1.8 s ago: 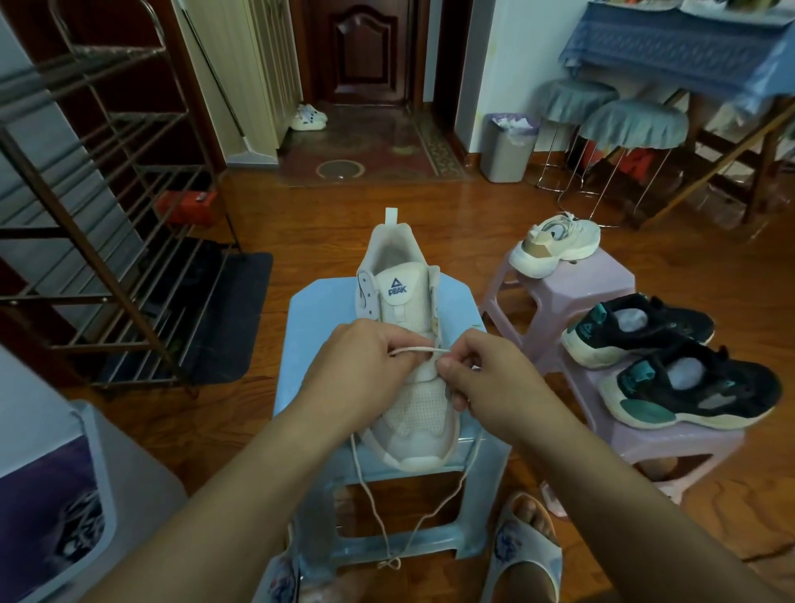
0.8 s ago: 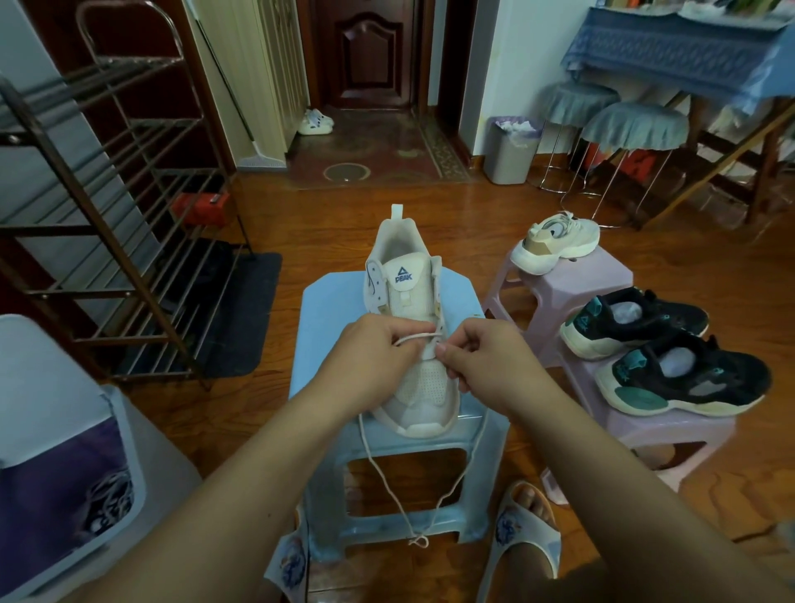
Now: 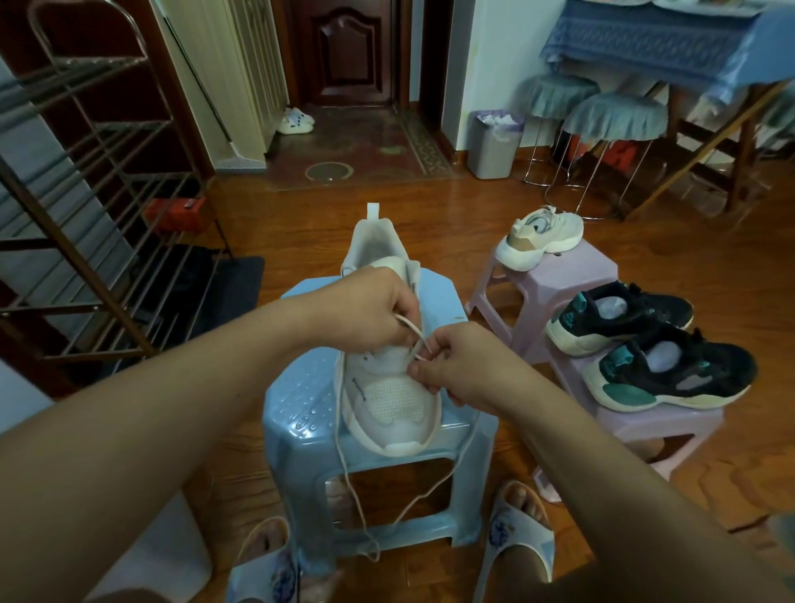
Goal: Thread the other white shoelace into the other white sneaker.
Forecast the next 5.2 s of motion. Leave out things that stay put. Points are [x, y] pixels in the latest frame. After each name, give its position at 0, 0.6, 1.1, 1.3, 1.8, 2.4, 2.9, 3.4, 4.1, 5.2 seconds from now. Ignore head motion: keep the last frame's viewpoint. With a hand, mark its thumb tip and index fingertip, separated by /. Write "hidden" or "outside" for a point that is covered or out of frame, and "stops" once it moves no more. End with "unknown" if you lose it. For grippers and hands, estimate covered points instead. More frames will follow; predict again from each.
white PEAK sneaker: [386, 354] [377, 342] [377, 342] [377, 342] [377, 342] [375, 339] [374, 341] [376, 339] [370, 336] [373, 332]
white shoelace: [416, 339] [347, 468] [348, 368] [350, 346] [374, 498] [369, 500] [380, 500] [401, 504] [371, 509] [369, 372]
left hand: [410, 332]/[416, 340] [319, 252]/[324, 266] [321, 313]/[327, 329] [340, 291]/[347, 302] [336, 352]/[352, 367] [351, 362]/[347, 386] [348, 361]/[350, 384] [360, 353]/[362, 377] [386, 357]/[369, 369] [375, 355]/[366, 363]
right hand: [406, 368]/[421, 372] [406, 369]/[421, 367] [376, 319]/[363, 329] [371, 311]/[362, 276] [476, 291]/[492, 256] [371, 337]/[357, 334] [365, 343]/[354, 341] [368, 343]/[355, 351] [384, 342]/[373, 353] [399, 340]/[399, 343]

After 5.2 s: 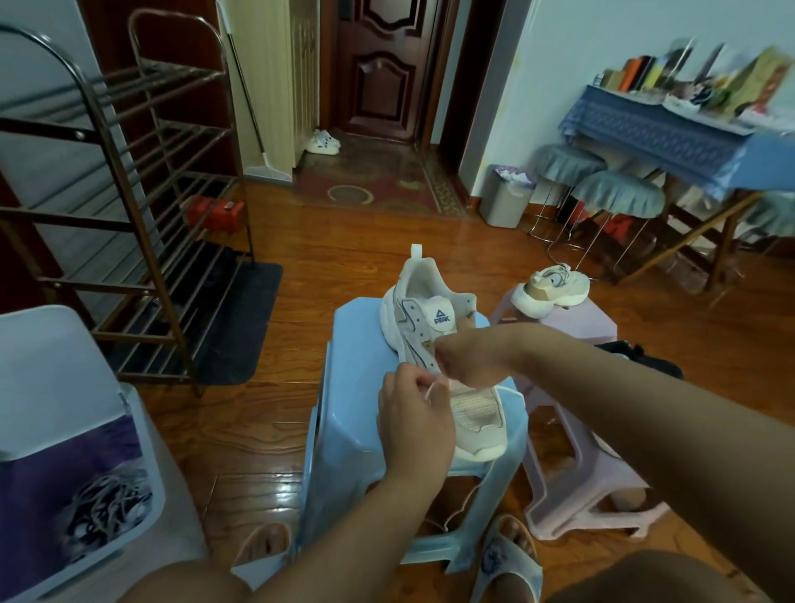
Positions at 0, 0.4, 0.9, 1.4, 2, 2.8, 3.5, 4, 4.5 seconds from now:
white PEAK sneaker: [443, 354] [443, 348] [456, 356] [456, 356] [456, 356] [456, 356] [456, 356] [464, 350] [497, 352]
white shoelace: [431, 388] [440, 354] [424, 425] [429, 389] [434, 390] [433, 387] [434, 388] [455, 350] [488, 294]
left hand: [441, 374]/[436, 379] [457, 381]/[435, 324] [468, 311]/[467, 291] [424, 286]/[443, 284] [447, 291]/[464, 280] [460, 295]/[468, 286] [472, 299]/[481, 300] [468, 364]/[463, 315] [467, 378]/[463, 330]
right hand: [459, 365]/[454, 367] [457, 367]/[446, 355] [473, 272]/[470, 276] [521, 358]/[506, 346] [538, 254]/[524, 271] [472, 290]/[466, 279] [467, 297]/[462, 287] [494, 237]/[489, 248] [537, 119]/[523, 136]

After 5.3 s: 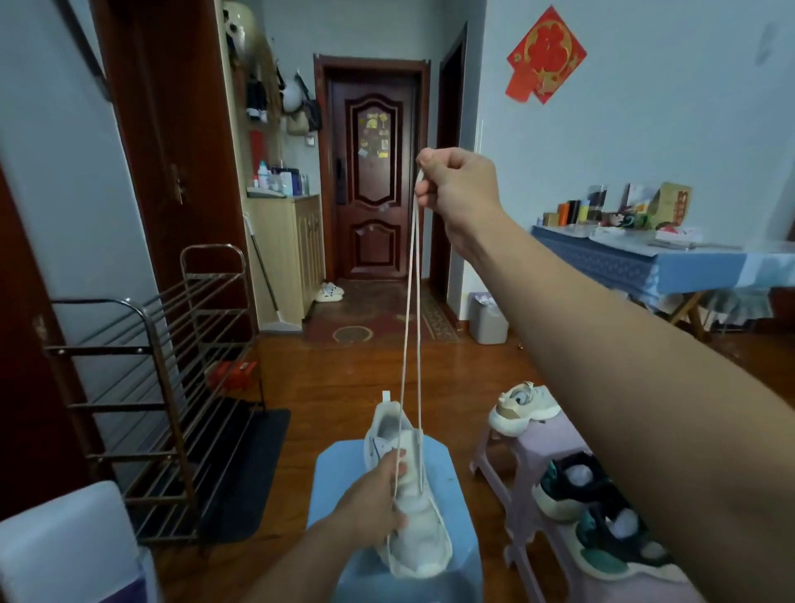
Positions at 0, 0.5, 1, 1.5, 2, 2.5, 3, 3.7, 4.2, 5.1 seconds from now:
white PEAK sneaker: [409, 487] [395, 524] [395, 524] [395, 524] [395, 524] [363, 515] [368, 509] [354, 498] [344, 503] [345, 503]
white shoelace: [411, 348] [397, 398] [411, 419] [398, 449] [390, 467] [397, 409] [400, 353] [421, 412] [373, 481] [371, 486]
left hand: [402, 517]/[408, 452] [406, 579]/[410, 582] [423, 571]/[427, 589] [344, 598]/[345, 595] outside [363, 574]/[376, 560] [363, 560]/[375, 551] [353, 569]/[372, 550] [351, 580]/[370, 545] [350, 581]/[369, 549]
right hand: [426, 158]/[418, 173] [422, 265]/[415, 274] [436, 297]/[432, 306] [432, 323]/[427, 330] [419, 345]/[413, 352] [435, 260]/[423, 263] [444, 156]/[435, 154] [452, 357]/[463, 340] [386, 486]/[370, 466] [369, 479]/[351, 486]

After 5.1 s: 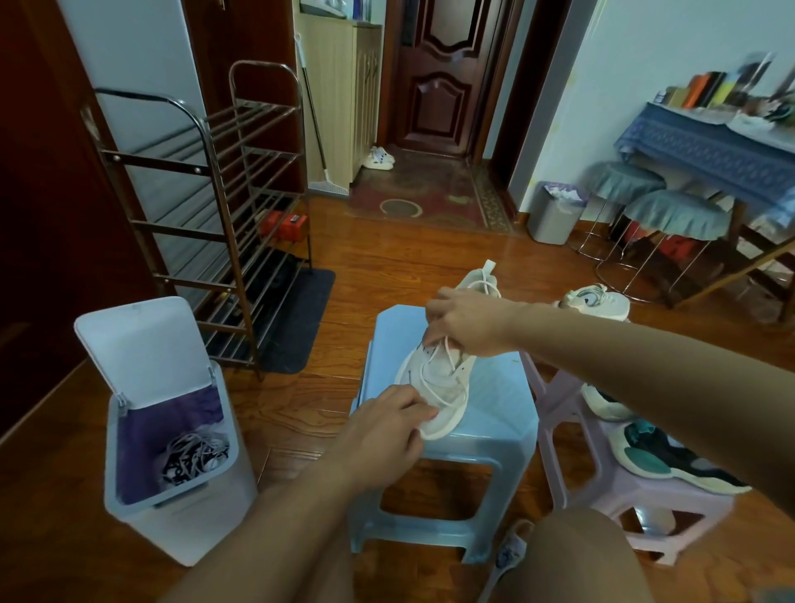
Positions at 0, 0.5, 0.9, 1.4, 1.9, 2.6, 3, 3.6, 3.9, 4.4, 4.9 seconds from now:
white PEAK sneaker: [446, 357] [446, 356] [446, 359] [443, 359] [445, 354] [451, 352] [452, 353] [453, 351] [462, 356] stops
white shoelace: [443, 348] [444, 361] [442, 363] [447, 341] [454, 329] [485, 324] [481, 302] [471, 282] [523, 249] [583, 152] [589, 16]
left hand: [419, 426]/[437, 403] [421, 427]/[438, 400] [428, 423]/[439, 398] [423, 420]/[437, 396] [422, 421]/[434, 401] [433, 421]/[443, 382] [433, 422]/[444, 381] [431, 425]/[443, 389] [479, 309]/[478, 287] [659, 29]/[656, 62] outside
right hand: [443, 342]/[422, 345] [449, 338]/[434, 342] [427, 346]/[418, 339] [454, 320]/[461, 307] [448, 297]/[450, 295] [473, 307]/[501, 319] [468, 286]/[494, 301] [476, 251]/[484, 275] [526, 217]/[528, 226] outside outside

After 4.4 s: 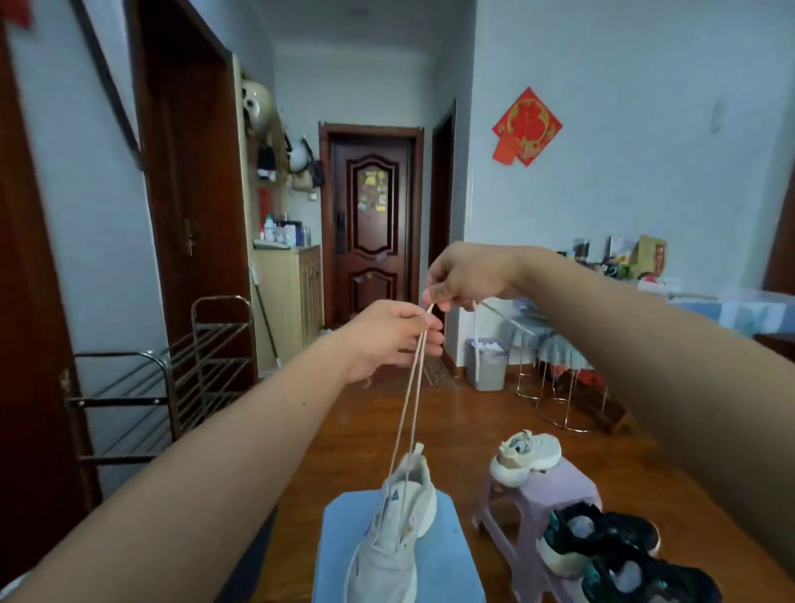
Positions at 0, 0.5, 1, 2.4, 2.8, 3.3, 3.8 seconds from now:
white shoelace: [415, 379] [388, 327] [387, 322] [416, 528] [408, 538] [394, 563] [378, 600]
left hand: [430, 319]/[439, 329] [393, 206]/[407, 216] [387, 188]/[399, 192] [423, 556]/[399, 515] [424, 565]/[412, 511] [358, 524]/[366, 525] [385, 532]/[390, 520]
right hand: [427, 295]/[430, 306] [423, 171]/[406, 192] [390, 171]/[383, 178] [419, 522]/[424, 526] [403, 513]/[402, 521] [433, 473]/[424, 495] [378, 521]/[374, 498]

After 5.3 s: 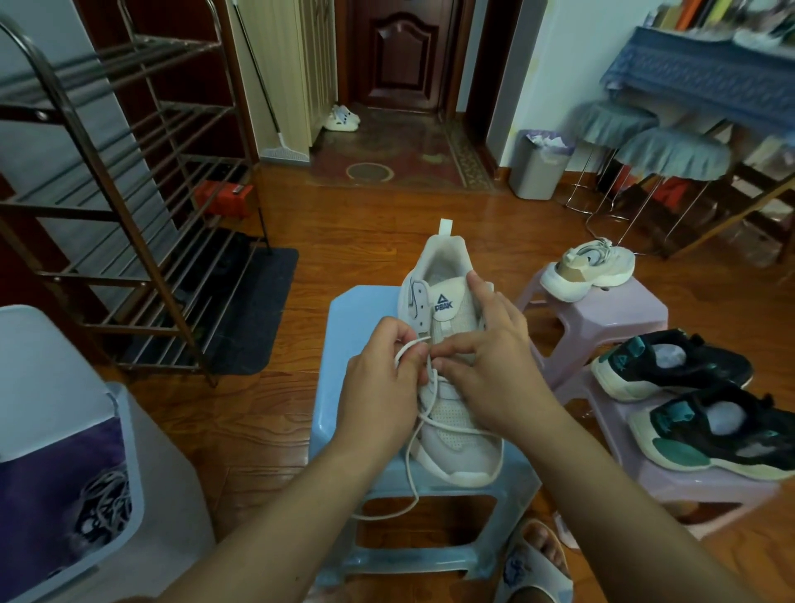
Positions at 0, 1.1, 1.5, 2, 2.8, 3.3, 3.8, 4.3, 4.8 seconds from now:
white shoelace: [427, 398] [472, 365] [465, 377] [476, 356] [471, 355] [466, 365] [471, 375] stops
left hand: [420, 341]/[420, 350] [436, 336]/[446, 343] [456, 385]/[447, 337] [461, 404]/[452, 345] [462, 403]/[453, 345] [458, 378]/[457, 332] [455, 334]/[468, 328] [470, 336]/[478, 320] [483, 341]/[484, 320]
right hand: [432, 358]/[421, 352] [638, 325]/[643, 320] [490, 376]/[513, 373] [668, 308]/[647, 309] [531, 317]/[531, 327] [516, 352]/[503, 354] [518, 334]/[502, 308] [495, 350]/[495, 360] [490, 349]/[490, 361]

